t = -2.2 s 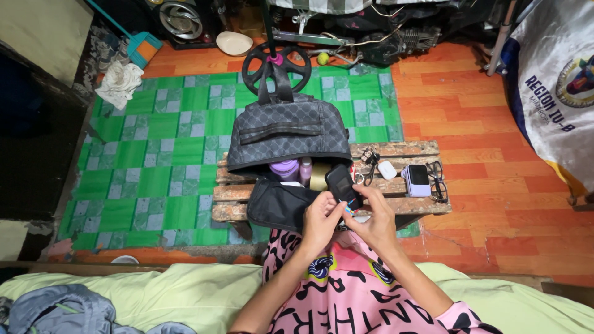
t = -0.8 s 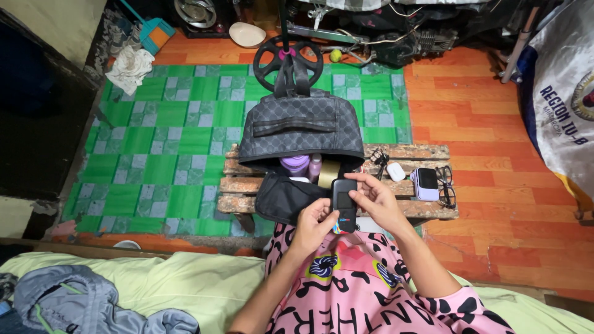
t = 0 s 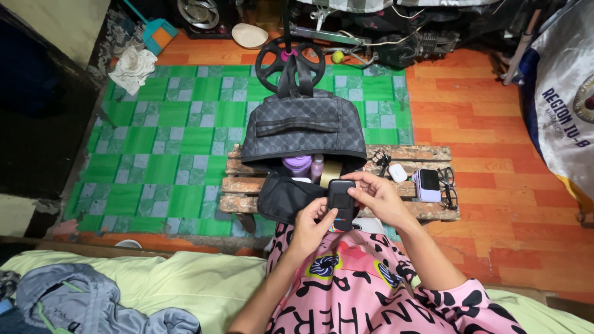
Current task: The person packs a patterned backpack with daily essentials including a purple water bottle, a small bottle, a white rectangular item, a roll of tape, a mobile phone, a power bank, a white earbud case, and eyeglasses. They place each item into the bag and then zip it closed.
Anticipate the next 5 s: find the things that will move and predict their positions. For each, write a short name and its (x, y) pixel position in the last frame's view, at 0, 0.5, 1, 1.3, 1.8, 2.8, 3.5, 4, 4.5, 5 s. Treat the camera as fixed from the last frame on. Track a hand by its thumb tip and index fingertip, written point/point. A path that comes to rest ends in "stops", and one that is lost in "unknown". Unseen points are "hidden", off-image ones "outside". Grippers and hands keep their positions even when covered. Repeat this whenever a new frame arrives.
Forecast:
black mobile phone: (341, 204) (344, 189) (338, 173) (333, 171) (330, 172) (325, 176) (321, 177) hidden hidden hidden
left hand: (335, 210)/(336, 204) (341, 241)/(326, 199) (330, 230)/(334, 223) (332, 228)/(336, 222) (333, 227)/(337, 223) stops
right hand: (351, 191)/(343, 180) (357, 177)/(351, 165) (348, 169)/(348, 158) (343, 170)/(344, 162) (339, 172)/(341, 164) (333, 173)/(334, 166) (329, 178)/(332, 172) (327, 181)/(330, 175) stops

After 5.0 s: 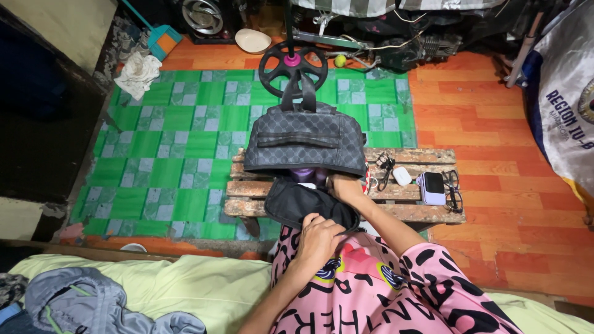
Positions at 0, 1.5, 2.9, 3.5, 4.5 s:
left hand: (340, 235)/(342, 232) (348, 236)/(347, 227) (390, 240)/(392, 228) (394, 241)/(398, 230) (399, 237)/(401, 224)
right hand: (331, 191)/(332, 186) (395, 203)/(392, 198) (422, 194)/(443, 178) (420, 196)/(440, 183) (417, 204)/(436, 189)

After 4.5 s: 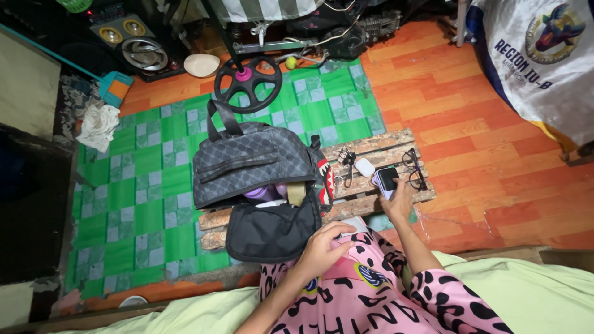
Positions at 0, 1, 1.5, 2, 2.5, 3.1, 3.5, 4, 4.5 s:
lavender power bank with black panel: (387, 183) (375, 189) (361, 194) (354, 195) (350, 194) (347, 198) (338, 203) (320, 214) (309, 221)
left hand: (351, 245)/(352, 231) (363, 214)/(355, 197) (364, 207)/(354, 191) (359, 206)/(348, 187) (350, 203)/(341, 187) (348, 209)/(341, 193) (338, 213)/(329, 195) (315, 222)/(310, 207) (301, 227)/(294, 209)
right hand: (382, 197)/(396, 178) (369, 206)/(385, 185) (357, 212)/(374, 191) (352, 219)/(367, 192) (359, 213)/(368, 188) (365, 210)/(360, 198) (354, 213)/(349, 201) (340, 220)/(333, 207) (330, 223)/(322, 212)

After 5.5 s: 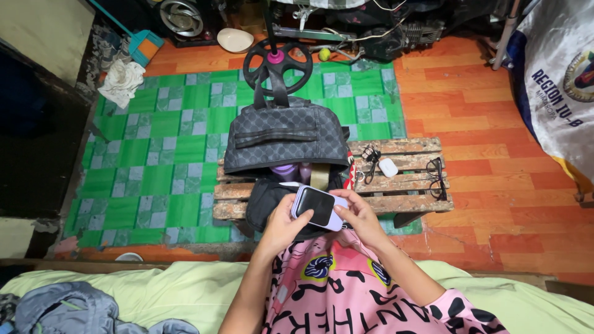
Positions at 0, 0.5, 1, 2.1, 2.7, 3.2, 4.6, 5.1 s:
lavender power bank with black panel: (319, 208) (300, 196) (298, 196) (312, 180) (316, 179) (319, 178) (324, 177) (328, 178)
left hand: (309, 212)/(303, 199) (292, 201)/(285, 191) (291, 193)/(288, 190) (313, 179)/(302, 176) (318, 183)/(306, 180) (324, 183)/(312, 180) (333, 184)/(320, 175) (336, 184)/(325, 177)
right hand: (335, 208)/(330, 195) (346, 197)/(349, 186) (339, 206)/(339, 208) (349, 206)/(344, 207) (349, 207)/(345, 207) (348, 208)/(345, 208) (349, 208)/(349, 212) (351, 207)/(350, 211)

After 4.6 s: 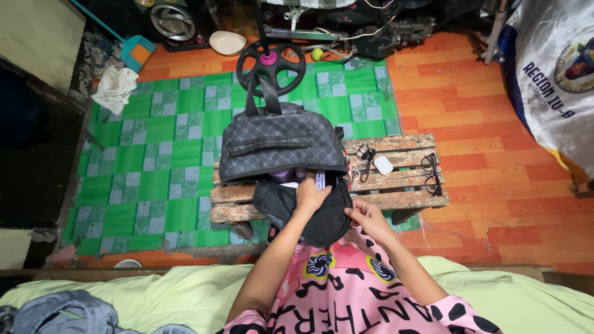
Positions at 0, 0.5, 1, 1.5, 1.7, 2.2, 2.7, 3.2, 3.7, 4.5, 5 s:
left hand: (330, 187)/(317, 177) (332, 186)/(321, 180) (333, 187)/(320, 179) (332, 186)/(319, 177) (331, 187)/(318, 175) (328, 184)/(314, 181) (326, 187)/(313, 181) (320, 187)/(316, 183) (333, 203)/(330, 196) (359, 209)/(358, 200) (364, 213)/(365, 203)
right hand: (346, 210)/(346, 214) (348, 210)/(347, 214) (346, 209)/(346, 213) (350, 198)/(352, 187) (336, 189)/(336, 172) (343, 159)/(344, 151) (344, 156)/(347, 146) (340, 171)/(339, 157) (360, 192)/(358, 176) (383, 170)/(391, 153) (376, 170)/(379, 150)

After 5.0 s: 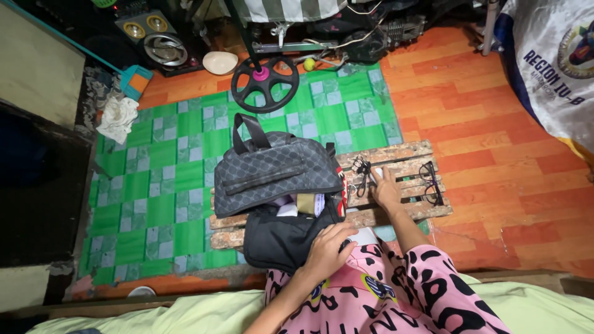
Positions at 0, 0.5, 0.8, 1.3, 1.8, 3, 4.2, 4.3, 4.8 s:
white earbud case: (377, 173) (379, 188) (383, 192) (382, 191) (377, 198) (354, 207) (333, 216) (330, 216) (320, 227)
left hand: (354, 244)/(355, 233) (360, 238)/(360, 225) (361, 236)/(359, 222) (360, 225)/(358, 211) (365, 212)/(364, 198) (351, 211)/(348, 197) (329, 218)/(325, 203) (327, 220)/(322, 204) (308, 228)/(309, 215)
right hand: (371, 187)/(371, 166) (377, 194)/(381, 177) (381, 200)/(387, 180) (377, 200)/(387, 175) (368, 207)/(380, 182) (347, 221)/(356, 191) (329, 236)/(332, 211) (329, 236)/(331, 213) (323, 244)/(324, 226)

